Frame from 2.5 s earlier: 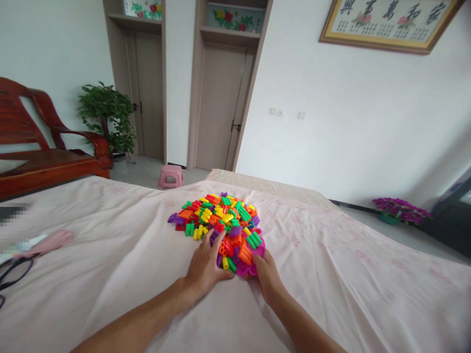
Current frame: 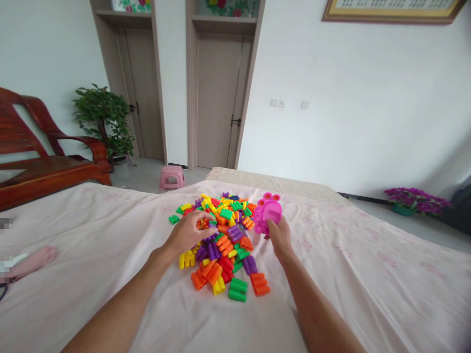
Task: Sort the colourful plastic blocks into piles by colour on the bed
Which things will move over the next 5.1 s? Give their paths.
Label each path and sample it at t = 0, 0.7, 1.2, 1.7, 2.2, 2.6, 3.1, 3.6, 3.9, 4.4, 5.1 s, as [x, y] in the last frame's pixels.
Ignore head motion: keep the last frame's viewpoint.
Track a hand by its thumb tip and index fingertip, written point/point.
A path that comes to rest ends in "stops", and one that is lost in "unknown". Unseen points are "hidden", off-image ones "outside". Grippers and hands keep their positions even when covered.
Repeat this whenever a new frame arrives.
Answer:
pink crab-shaped plastic plate: [268, 213] [287, 224] [292, 215] [283, 214] [269, 209] [277, 215] [276, 208] [251, 203] [275, 213] [251, 233] hidden
left hand: [214, 229]/[213, 222] [202, 224]/[202, 222] [185, 217]/[180, 212] [185, 218]/[181, 213] [185, 218]/[183, 214] [185, 218]/[184, 215] [185, 219]/[185, 215] [186, 219]/[186, 215] [184, 219]/[185, 214] [185, 219]/[186, 214] [182, 223]/[183, 219]
right hand: [268, 221]/[267, 219] [284, 227]/[283, 227] [298, 222]/[302, 219] [285, 224]/[293, 214] [274, 220]/[279, 209] [281, 223]/[287, 215] [280, 214]/[285, 206] [262, 212]/[259, 200] [282, 224]/[285, 211] [261, 249]/[262, 230] unknown

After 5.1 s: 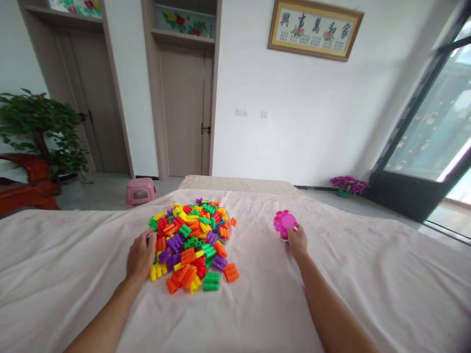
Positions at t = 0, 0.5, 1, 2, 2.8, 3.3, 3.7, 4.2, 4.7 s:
pink crab-shaped plastic plate: hidden hidden [240, 215] [134, 225] [125, 231] [118, 236] stops
purple three-tube block: hidden hidden hidden [222, 235] [241, 215] [256, 225] [253, 225] [252, 226] [241, 239]
left hand: [154, 234]/[155, 230] [150, 234]/[150, 230] [143, 228]/[146, 225] [120, 232]/[110, 227] unknown

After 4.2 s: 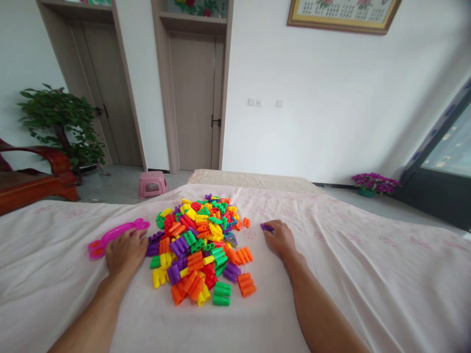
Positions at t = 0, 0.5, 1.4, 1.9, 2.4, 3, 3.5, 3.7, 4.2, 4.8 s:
purple three-tube block: [267, 227] [254, 242] stops
yellow tube block: hidden [233, 211] [239, 212] [264, 221] [265, 219] [260, 219] [265, 217] [261, 218] [232, 227] [233, 226]
left hand: [145, 235]/[143, 233] [144, 236]/[145, 231] [146, 235]/[148, 231] [147, 235]/[149, 231] [146, 234]/[148, 230] [146, 232]/[148, 228] [146, 233]/[148, 229] [145, 233]/[147, 229] [211, 212]/[213, 225] [207, 212]/[198, 225]
right hand: [266, 229]/[264, 224] [252, 234]/[254, 237] [242, 218]/[241, 211] [266, 224]/[266, 217] [267, 224]/[269, 217] [262, 221]/[260, 220] [262, 216]/[261, 218] [260, 212]/[259, 214] [233, 226]/[232, 219] [225, 230]/[225, 226]

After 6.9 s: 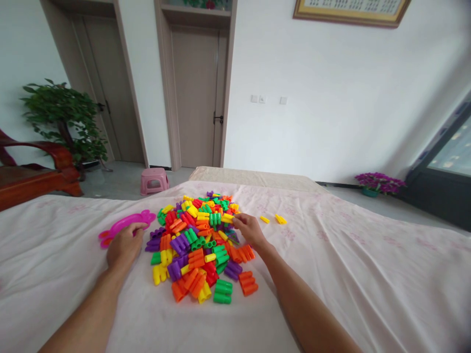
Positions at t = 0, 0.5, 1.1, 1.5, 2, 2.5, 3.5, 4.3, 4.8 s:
yellow tube block: [227, 219] [275, 218] stops
yellow single-tube block: [222, 235] [222, 235] [222, 235] [223, 233] [269, 214] [268, 219] stops
yellow single-tube block: hidden [231, 243] [231, 243] [231, 243] [231, 243] [231, 243] [274, 215] [273, 219] [273, 219]
yellow single-tube block: [210, 258] [210, 258] [210, 258] [210, 258] [210, 258] [210, 258] [210, 258] [210, 258] [211, 243]
green tube block: hidden hidden hidden hidden [220, 254] [220, 254] [220, 254] [220, 254] [222, 244]
right hand: [232, 218]/[230, 223] [277, 220]/[275, 215] [244, 222]/[241, 224] [224, 235]/[225, 234] [272, 218]/[274, 216] [239, 242]/[233, 236] [275, 222]/[274, 219] [239, 228]/[240, 227] [220, 253]/[220, 242]

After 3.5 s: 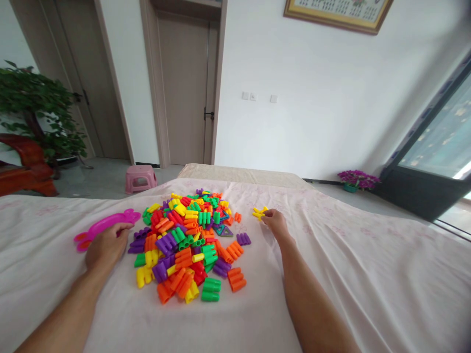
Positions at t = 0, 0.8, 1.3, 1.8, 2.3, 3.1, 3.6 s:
yellow single-tube block: [198, 258] [198, 258] [200, 241] [213, 229] [217, 221] [216, 230] [216, 230]
green tube block: [210, 253] [210, 253] [211, 242] [220, 239] [224, 224] [271, 219] [293, 217]
right hand: [264, 218]/[263, 215] [229, 225]/[229, 224] [208, 251]/[209, 240] [219, 232]/[215, 231] [217, 223]/[218, 226] unknown

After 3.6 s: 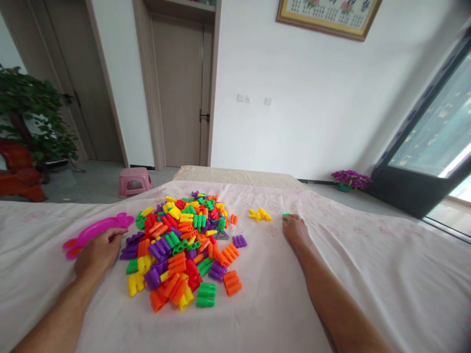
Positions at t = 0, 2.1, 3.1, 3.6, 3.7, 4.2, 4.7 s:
green two-tube block: [205, 267] [205, 267] [205, 267] [206, 263] [208, 253] [230, 222] [232, 229]
right hand: [286, 222]/[282, 218] [285, 224]/[279, 218] [211, 269]/[207, 261] [210, 267]/[209, 259] [211, 256]/[210, 251] [231, 221]/[233, 229] [248, 215]/[241, 215]

